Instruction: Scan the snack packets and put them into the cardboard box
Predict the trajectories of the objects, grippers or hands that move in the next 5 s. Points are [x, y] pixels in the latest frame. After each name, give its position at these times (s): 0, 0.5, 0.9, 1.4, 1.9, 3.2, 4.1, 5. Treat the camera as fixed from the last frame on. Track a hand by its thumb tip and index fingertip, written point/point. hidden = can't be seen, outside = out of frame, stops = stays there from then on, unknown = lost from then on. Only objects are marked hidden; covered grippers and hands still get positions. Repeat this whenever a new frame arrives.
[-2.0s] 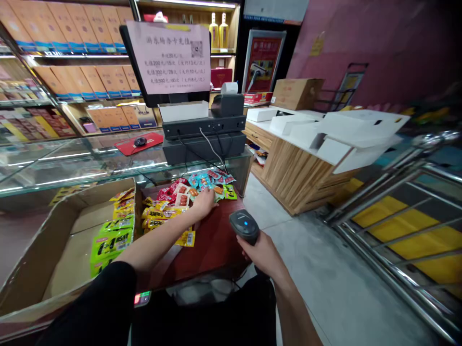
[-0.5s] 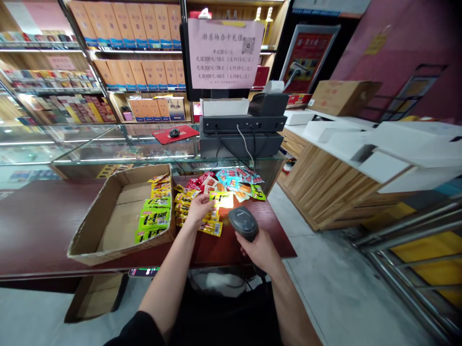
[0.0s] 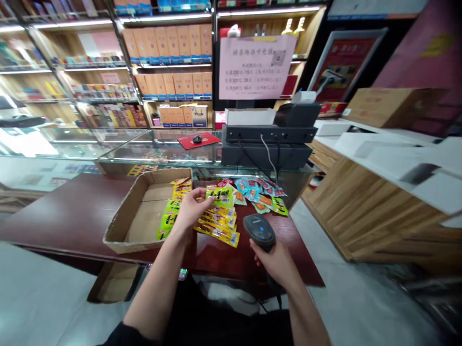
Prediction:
gray handheld barcode scanner: [259, 232] [237, 225] [237, 224] [268, 230] [300, 250] [270, 242] [250, 234] [220, 226]
green snack packet: [220, 196] [176, 206] stops
green snack packet: [279, 206] [279, 206] [279, 206] [279, 206] [284, 209] [247, 210] [231, 212] [173, 219]
left hand: [218, 199]/[213, 195] [173, 201]/[171, 202] [174, 201]/[168, 193] [246, 213]/[247, 201] [288, 222]/[289, 208] [244, 214]/[245, 209] [230, 209]/[224, 206] [167, 216]/[164, 215]
right hand: [250, 241]/[254, 243] [231, 235]/[236, 237] [230, 235]/[235, 235] [260, 240]/[263, 242] [292, 256]/[293, 253] [262, 252]/[265, 255] [243, 245]/[246, 244] [214, 237]/[220, 241]

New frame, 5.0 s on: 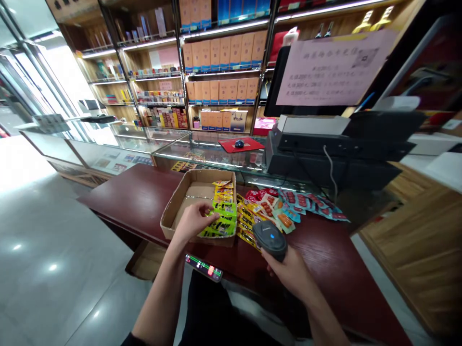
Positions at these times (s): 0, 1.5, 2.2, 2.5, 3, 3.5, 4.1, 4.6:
gray handheld barcode scanner: [270, 239] [345, 273] [338, 273] [337, 274] [327, 265] [280, 242] [278, 241] [322, 252]
green snack packet: hidden hidden [294, 228] [299, 231] [291, 220] [223, 213] [227, 211] [224, 208]
left hand: [218, 216]/[213, 214] [290, 228]/[294, 225] [302, 229]/[294, 224] [305, 232]/[297, 226] [295, 220]/[286, 217] [220, 209]/[215, 212] [232, 209]/[230, 200] [296, 221]/[297, 209]
right hand: [263, 249]/[268, 256] [335, 282]/[334, 283] [328, 281]/[327, 281] [327, 283]/[326, 283] [315, 274]/[317, 278] [273, 253]/[276, 255] [270, 252]/[274, 254] [312, 261]/[314, 266]

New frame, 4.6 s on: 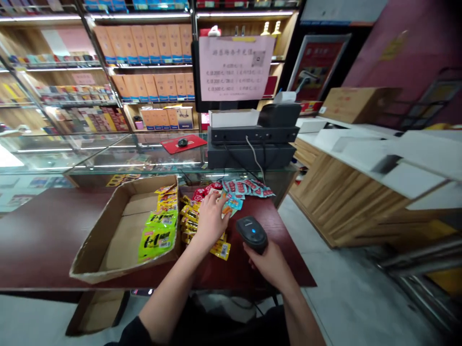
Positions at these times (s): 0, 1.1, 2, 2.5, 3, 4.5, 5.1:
gray handheld barcode scanner: [252, 233] hidden [256, 217] [246, 214] [207, 203] [257, 213] [249, 210]
blue snack packet: [234, 203] [232, 204] [232, 204] [211, 185] [145, 193] stops
left hand: [230, 212]/[229, 199] [233, 200]/[233, 194] [233, 208]/[229, 202] [213, 190]/[209, 185] [151, 191]/[143, 191] [205, 202]/[213, 201] [212, 209]/[217, 205]

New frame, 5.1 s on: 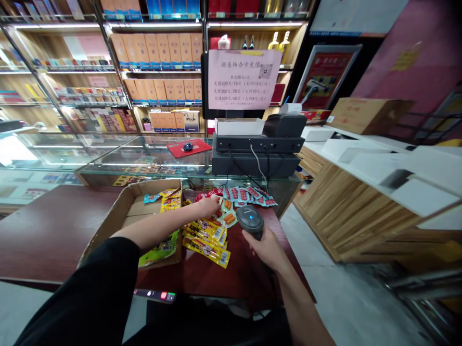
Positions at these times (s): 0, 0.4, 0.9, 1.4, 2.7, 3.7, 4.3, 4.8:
gray handheld barcode scanner: [250, 220] [237, 216] [233, 208] [228, 208] [209, 208] [260, 221] [234, 192] [219, 191]
small yellow snack packet: hidden [210, 188] [208, 189] [206, 195] [171, 195] [170, 199] hidden hidden
left hand: [213, 215]/[218, 212] [206, 198]/[207, 196] [211, 191]/[207, 188] [209, 195]/[205, 192] [172, 197]/[167, 199] [220, 213]/[221, 199] [209, 187]/[204, 184] [202, 187]/[195, 183]
right hand: [245, 231]/[246, 225] [230, 228]/[234, 226] [224, 218]/[231, 223] [220, 218]/[225, 221] [202, 220]/[205, 217] [253, 230]/[255, 231] [229, 203]/[233, 203] [215, 201]/[215, 200]

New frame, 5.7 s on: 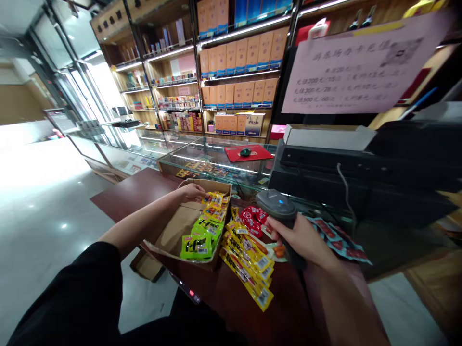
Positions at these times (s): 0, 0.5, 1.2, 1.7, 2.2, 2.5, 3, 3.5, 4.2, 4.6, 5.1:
gray handheld barcode scanner: [277, 207] [294, 207] [327, 212] [328, 213] [324, 213] [330, 213] [275, 216] [266, 219] [265, 220] [263, 222] [304, 212]
small yellow snack packet: [214, 198] [218, 200] [229, 208] [229, 208] [229, 208] [229, 208] hidden hidden hidden hidden hidden
small yellow snack packet: hidden hidden hidden hidden hidden [273, 221] [240, 201] [236, 201] [217, 197] [212, 204] [217, 201]
left hand: [212, 196]/[205, 194] [216, 203]/[209, 200] [265, 236]/[275, 225] [262, 238]/[266, 230] [264, 242]/[271, 232] [270, 230]/[275, 224] [241, 204]/[236, 198] [237, 204]/[232, 199] [216, 197]/[214, 194] [210, 210]/[205, 204] [221, 205]/[216, 199]
right hand: [265, 219]/[271, 227] [281, 219]/[287, 230] [312, 226]/[316, 233] [313, 228]/[316, 234] [310, 228]/[312, 234] [314, 229]/[319, 236] [268, 232]/[271, 236] [258, 232]/[258, 230] [257, 233]/[263, 237] [253, 234]/[260, 240] [288, 223]/[290, 229]

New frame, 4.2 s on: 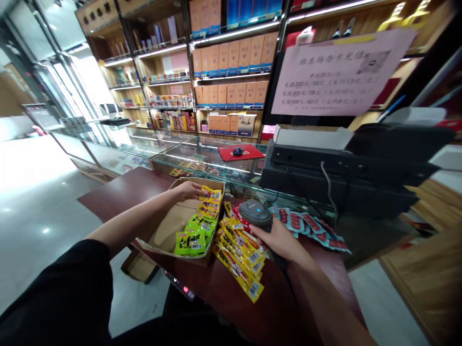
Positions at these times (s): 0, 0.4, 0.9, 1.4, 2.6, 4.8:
gray handheld barcode scanner: [256, 214] [254, 217] [291, 206] [328, 209] [283, 210] [262, 217]
small yellow snack packet: [210, 194] [206, 201] [210, 199] [210, 204] stops
left hand: [210, 195]/[207, 192] [204, 207]/[199, 201] [215, 202]/[210, 197] [271, 241]/[270, 231] [255, 198]/[249, 191] unknown
right hand: [248, 227]/[254, 231] [245, 228]/[252, 234] [276, 217]/[279, 223] [315, 222]/[317, 229] [275, 223]/[281, 230] [255, 228]/[259, 230]

